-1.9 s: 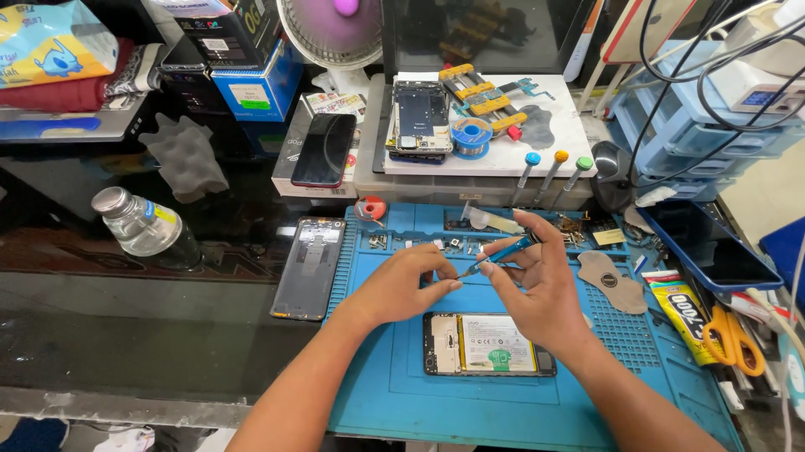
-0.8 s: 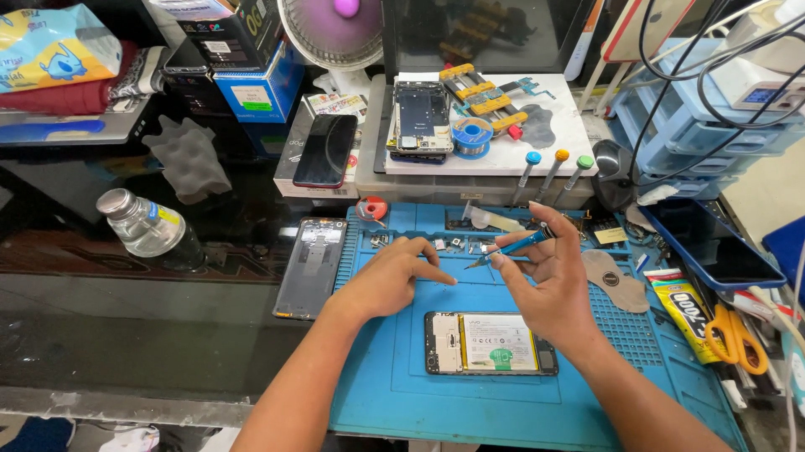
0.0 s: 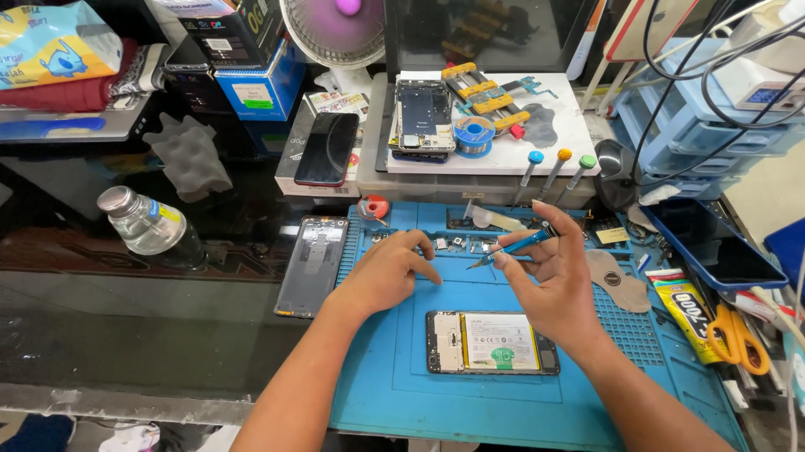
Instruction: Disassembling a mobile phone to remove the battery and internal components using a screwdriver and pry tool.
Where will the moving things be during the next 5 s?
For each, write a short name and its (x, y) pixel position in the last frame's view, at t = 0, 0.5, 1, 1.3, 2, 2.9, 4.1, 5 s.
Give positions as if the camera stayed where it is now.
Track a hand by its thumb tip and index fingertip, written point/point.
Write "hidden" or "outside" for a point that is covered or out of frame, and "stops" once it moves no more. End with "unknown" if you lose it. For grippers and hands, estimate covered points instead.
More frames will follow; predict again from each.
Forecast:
blue precision screwdriver: (516, 247) (465, 298) (450, 305) (450, 304) (440, 317) (442, 310) (440, 315) hidden
left hand: (408, 264)/(438, 288) (409, 252)/(436, 255) stops
right hand: (503, 262)/(541, 205) (454, 321)/(463, 257) (438, 330)/(444, 270) (436, 330)/(442, 270) (430, 341)/(428, 296) (443, 327)/(428, 290) (428, 342)/(428, 290) (426, 346)/(419, 318)

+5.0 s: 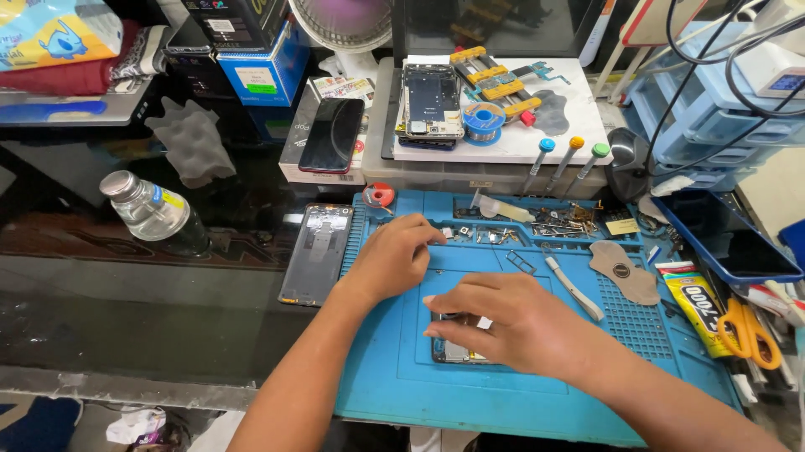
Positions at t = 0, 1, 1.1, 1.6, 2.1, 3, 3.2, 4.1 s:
left hand: (420, 245)/(441, 244) (418, 245)/(440, 244) (419, 244)/(441, 244) (418, 245)/(440, 244) (419, 245)/(441, 243) (419, 245)/(441, 242) (420, 245)/(441, 242) (446, 260)/(451, 257)
right hand: (435, 336)/(429, 308) (440, 340)/(457, 337) (461, 327)/(456, 345) (452, 330)/(445, 345) (459, 332)/(449, 341) (447, 341)/(443, 339) (446, 345)/(448, 343) (501, 252)/(493, 243)

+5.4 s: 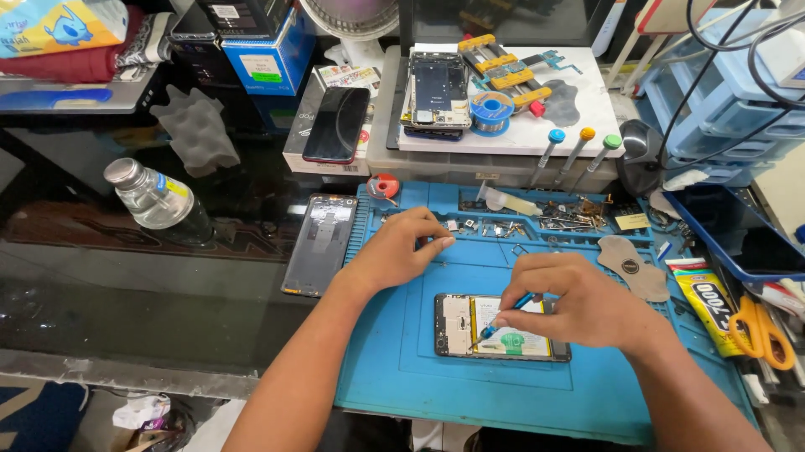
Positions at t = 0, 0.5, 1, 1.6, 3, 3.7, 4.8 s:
blue precision screwdriver: (508, 315) (485, 320) hidden hidden hidden hidden (467, 336)
left hand: (446, 239)/(452, 241) (446, 239)/(450, 242) (450, 244)/(453, 246) (447, 367)/(445, 303) (447, 365)/(445, 298) (446, 365)/(442, 298) (445, 364)/(447, 320)
right hand: (504, 319)/(501, 315) (475, 327)/(476, 323) (459, 335)/(481, 333) (460, 338)/(464, 347) (459, 343)/(469, 335) (455, 345)/(471, 328) (470, 337)/(461, 335)

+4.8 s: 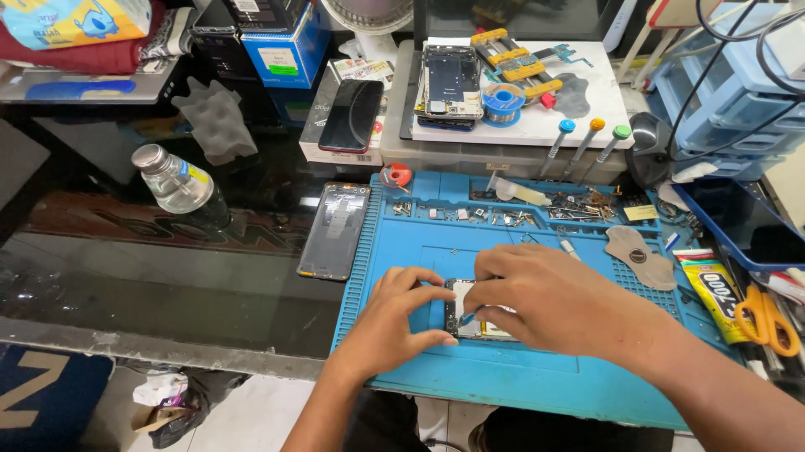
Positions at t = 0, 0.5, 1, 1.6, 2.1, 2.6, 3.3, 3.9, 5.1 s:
blue precision screwdriver: (475, 314) (532, 262) (543, 256) (548, 245) (527, 257) (519, 263) (488, 284) (487, 283) (453, 281)
left hand: (453, 343)/(455, 301) (446, 331)/(450, 323) (437, 321)/(447, 314) (457, 275)/(465, 274) (433, 310)/(439, 310) (432, 298)/(434, 309) (426, 289)/(446, 301) (431, 290)/(452, 299) (435, 304)/(442, 299)
right hand: (479, 315)/(470, 313) (535, 271)/(522, 261) (545, 261)/(538, 253) (556, 233)/(550, 232) (529, 256)/(526, 253) (519, 268)/(517, 259) (492, 283)/(490, 280) (487, 283)/(485, 280) (453, 301)/(463, 273)

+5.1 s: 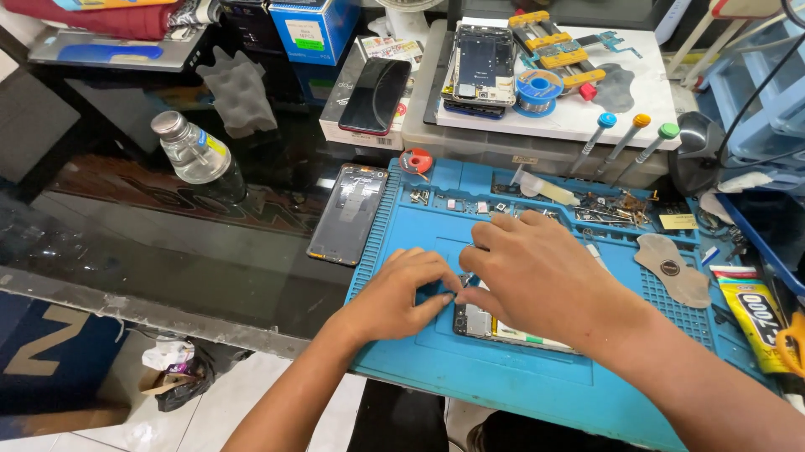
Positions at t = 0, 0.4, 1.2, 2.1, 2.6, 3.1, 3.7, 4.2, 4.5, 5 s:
blue precision screwdriver: (468, 279) (468, 289) (501, 274) (500, 277) (497, 281) (498, 280) (480, 290) (483, 287) stops
left hand: (447, 301)/(454, 296) (445, 307)/(451, 300) (448, 297)/(449, 304) (449, 292)/(450, 299) (448, 284)/(448, 291) (447, 283)/(448, 290) (448, 281)/(446, 286) (445, 280)/(445, 286) (447, 280)/(445, 286) (454, 307)/(448, 297)
right hand: (467, 299)/(479, 271) (482, 295)/(475, 276) (508, 285)/(502, 270) (502, 289)/(497, 276) (495, 293)/(492, 277) (498, 293)/(492, 277) (485, 288)/(487, 288) (457, 295)/(473, 276) (474, 294)/(476, 279) (500, 282)/(490, 270)

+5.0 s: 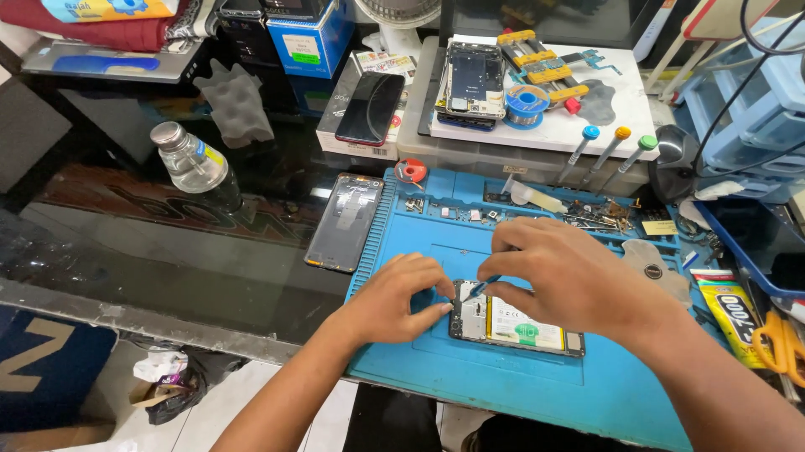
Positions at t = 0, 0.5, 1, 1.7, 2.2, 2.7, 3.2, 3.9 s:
blue precision screwdriver: (482, 286) (493, 312) (490, 312) (475, 325) (481, 322) (486, 318) (565, 338) (567, 320)
left hand: (450, 311)/(444, 301) (455, 350)/(462, 306) (455, 350)/(460, 307) (455, 351)/(458, 309) (456, 350)/(457, 306) (456, 347)/(457, 313) (459, 345)/(467, 285) (460, 350)/(467, 279)
right hand: (494, 286)/(485, 275) (495, 322)/(492, 308) (491, 325)/(488, 309) (483, 324)/(475, 323) (491, 314)/(474, 323) (501, 319)/(495, 315) (528, 304)/(500, 298) (527, 302)/(494, 292)

